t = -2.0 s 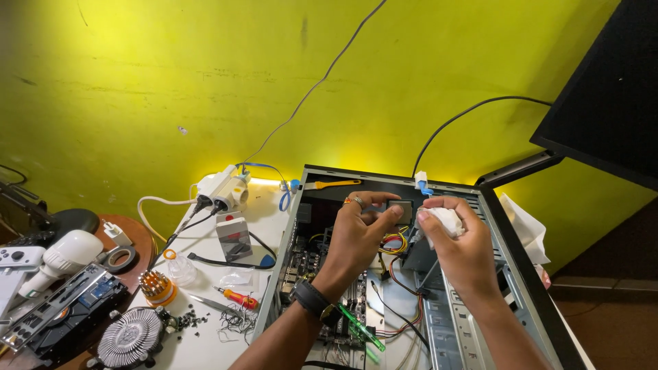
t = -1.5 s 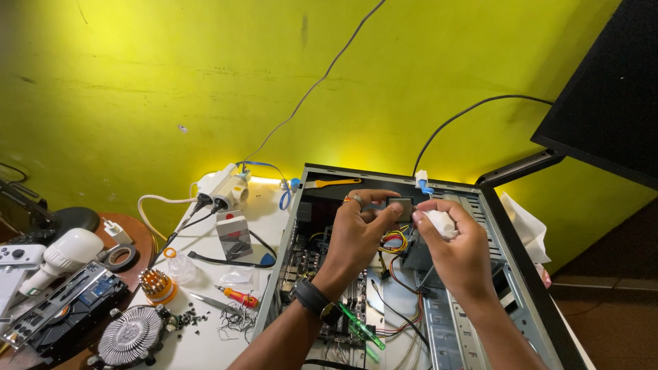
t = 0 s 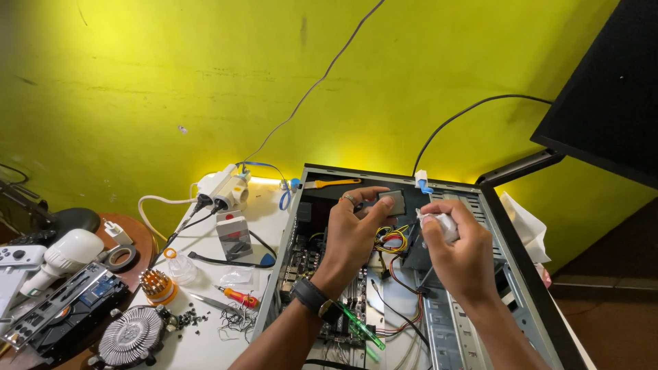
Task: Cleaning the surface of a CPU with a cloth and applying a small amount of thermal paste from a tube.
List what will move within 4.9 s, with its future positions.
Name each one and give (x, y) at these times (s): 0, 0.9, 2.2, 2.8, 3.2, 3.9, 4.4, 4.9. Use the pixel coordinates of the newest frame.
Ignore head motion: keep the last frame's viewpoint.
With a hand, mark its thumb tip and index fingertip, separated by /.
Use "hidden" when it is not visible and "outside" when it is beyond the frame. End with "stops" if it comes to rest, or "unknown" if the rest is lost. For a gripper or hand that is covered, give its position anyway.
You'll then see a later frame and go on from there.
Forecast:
small square CPU chip: (392, 202) (406, 213) (396, 204) (405, 205) (406, 207) (425, 214) (428, 218) (417, 212)
crumpled white cleaning cloth: (443, 226) (442, 224) (441, 227) (440, 227) (439, 229) (459, 224) (454, 219) (447, 221)
left hand: (390, 203)/(389, 194) (405, 213)/(401, 202) (390, 201)/(392, 196) (402, 208)/(402, 193) (401, 210)/(405, 190) (410, 219)/(429, 213) (426, 240)/(426, 203) (415, 229)/(418, 190)
right hand: (427, 219)/(421, 215) (426, 212)/(424, 210) (426, 215)/(418, 208) (414, 220)/(418, 213) (410, 224)/(417, 212) (439, 212)/(436, 203) (438, 214)/(432, 200) (429, 221)/(429, 209)

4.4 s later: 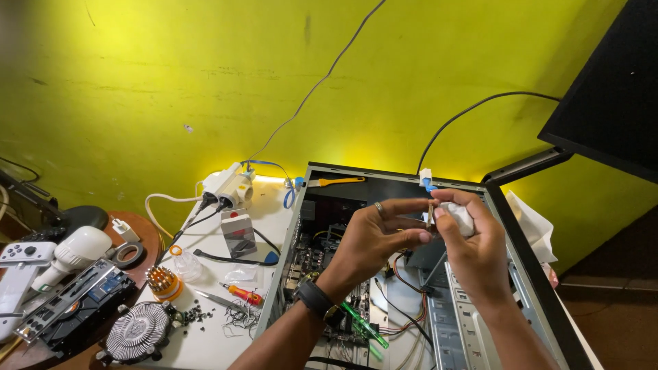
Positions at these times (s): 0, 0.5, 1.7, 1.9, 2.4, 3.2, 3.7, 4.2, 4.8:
small square CPU chip: (431, 217) (420, 210) (418, 205) (420, 206) (420, 209) (417, 212) (415, 209) (407, 205) (413, 211)
crumpled white cleaning cloth: (458, 218) (451, 220) (459, 225) (458, 225) (455, 228) (449, 226) (451, 229) (441, 228) (449, 224)
left hand: (429, 239)/(429, 202) (418, 228)/(421, 188) (424, 225)/(419, 183) (422, 224)/(420, 180) (418, 225)/(423, 189) (414, 220)/(426, 192) (413, 220)/(419, 186) (407, 217)/(410, 186) (409, 222)/(422, 196)
right hand: (442, 212)/(435, 198) (432, 220)/(433, 208) (435, 216)/(438, 206) (434, 219)/(436, 207) (430, 224)/(433, 209) (426, 223)/(441, 199) (423, 216)/(424, 213) (410, 220)/(414, 210) (420, 223)/(441, 193)

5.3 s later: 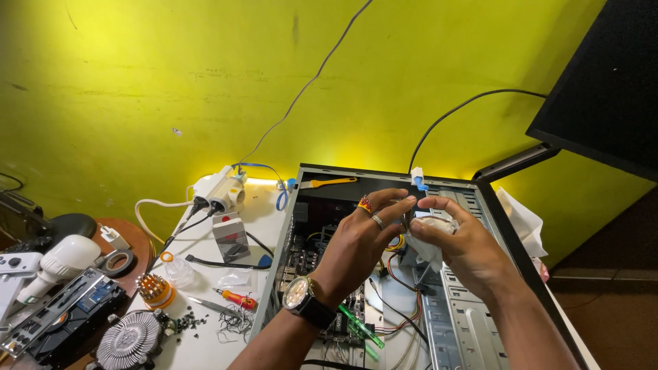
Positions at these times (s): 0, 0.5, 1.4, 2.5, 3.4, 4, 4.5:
small square CPU chip: (407, 216) (398, 197) (395, 207) (329, 211) (405, 200) (389, 202) (399, 197)
crumpled white cleaning cloth: (432, 232) (428, 238) (437, 224) (370, 216) (440, 219) (423, 223) (442, 221)
left hand: (405, 228)/(415, 207) (402, 217)/(397, 177) (393, 207)/(400, 190) (328, 209)/(335, 198) (412, 204)/(417, 191) (391, 199)/(400, 192) (394, 197)/(397, 191)
right hand: (413, 234)/(420, 205) (407, 238)/(414, 216) (411, 218)/(413, 210) (349, 215)/(348, 211) (409, 207)/(413, 208) (404, 216)/(406, 209) (420, 216)/(425, 206)

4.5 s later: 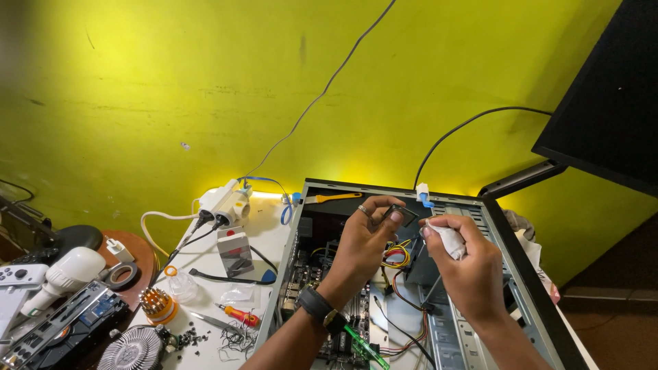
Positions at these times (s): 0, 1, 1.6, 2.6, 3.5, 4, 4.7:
small square CPU chip: (405, 215) (416, 222) (418, 228) (426, 226) (410, 225) stops
left hand: (400, 215)/(403, 208) (413, 231)/(412, 223) (417, 235)/(418, 228) (416, 235)/(422, 229) (413, 229)/(415, 220) (412, 232)/(421, 226) (409, 232)/(415, 225)
right hand: (427, 235)/(432, 224) (428, 235)/(432, 224) (423, 238)/(429, 225) (431, 234)/(457, 215) (427, 240)/(425, 229) (431, 236)/(433, 228) (429, 235)/(431, 225)

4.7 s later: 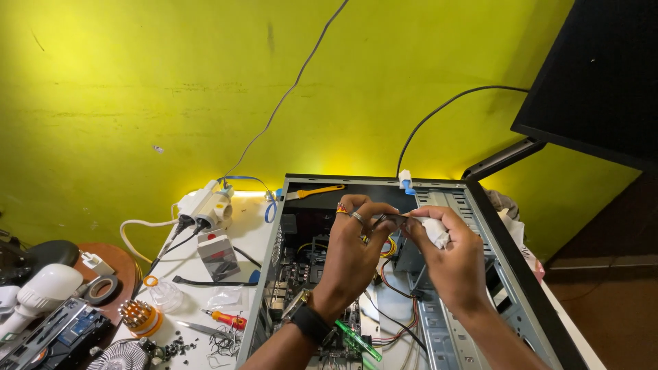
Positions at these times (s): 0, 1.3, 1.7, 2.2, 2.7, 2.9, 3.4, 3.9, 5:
small square CPU chip: (395, 219) (393, 210) (393, 211) (388, 216) (392, 222) (391, 221) (379, 211) (379, 207) (389, 220)
crumpled white cleaning cloth: (433, 231) (429, 234) (429, 235) (431, 231) (429, 234) (423, 240) (411, 243) (438, 231) (424, 236)
left hand: (390, 222)/(396, 215) (389, 220)/(388, 209) (390, 220)/(388, 204) (393, 223)/(388, 214) (400, 227)/(400, 221) (398, 226)/(400, 220) (384, 216)/(383, 206) (378, 206)/(373, 199) (400, 227)/(393, 222)
right hand: (410, 224)/(413, 214) (404, 227)/(402, 213) (404, 228)/(402, 213) (410, 225)/(408, 209) (407, 228)/(411, 215) (401, 233)/(408, 215) (385, 259)/(399, 219) (419, 223)/(421, 210) (405, 231)/(409, 213)

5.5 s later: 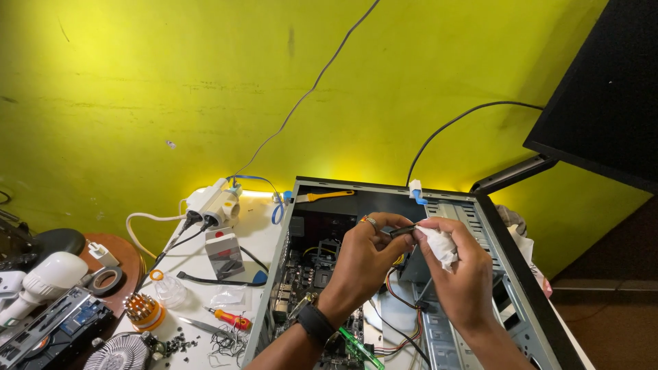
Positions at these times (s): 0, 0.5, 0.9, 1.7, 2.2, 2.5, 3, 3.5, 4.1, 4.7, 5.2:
small square CPU chip: (403, 230) (391, 220) (396, 221) (401, 222) (405, 220) (405, 218) (406, 219) (411, 221) (408, 225) (406, 227) (416, 220)
left hand: (413, 238)/(413, 227) (396, 225)/(391, 216) (400, 225)/(394, 215) (401, 228)/(396, 219) (399, 224)/(399, 217) (404, 228)/(400, 215) (404, 231)/(404, 211) (404, 231)/(411, 213) (401, 231)/(400, 219) (398, 225)/(420, 222) (410, 239)/(421, 209)
right hand: (418, 240)/(424, 223) (410, 246)/(412, 226) (415, 244)/(414, 223) (412, 242)/(415, 225) (413, 240)/(415, 233) (412, 239)/(413, 228) (413, 241)/(411, 227) (414, 242)/(418, 220) (405, 250)/(418, 215) (406, 246)/(414, 214) (421, 240)/(427, 211)

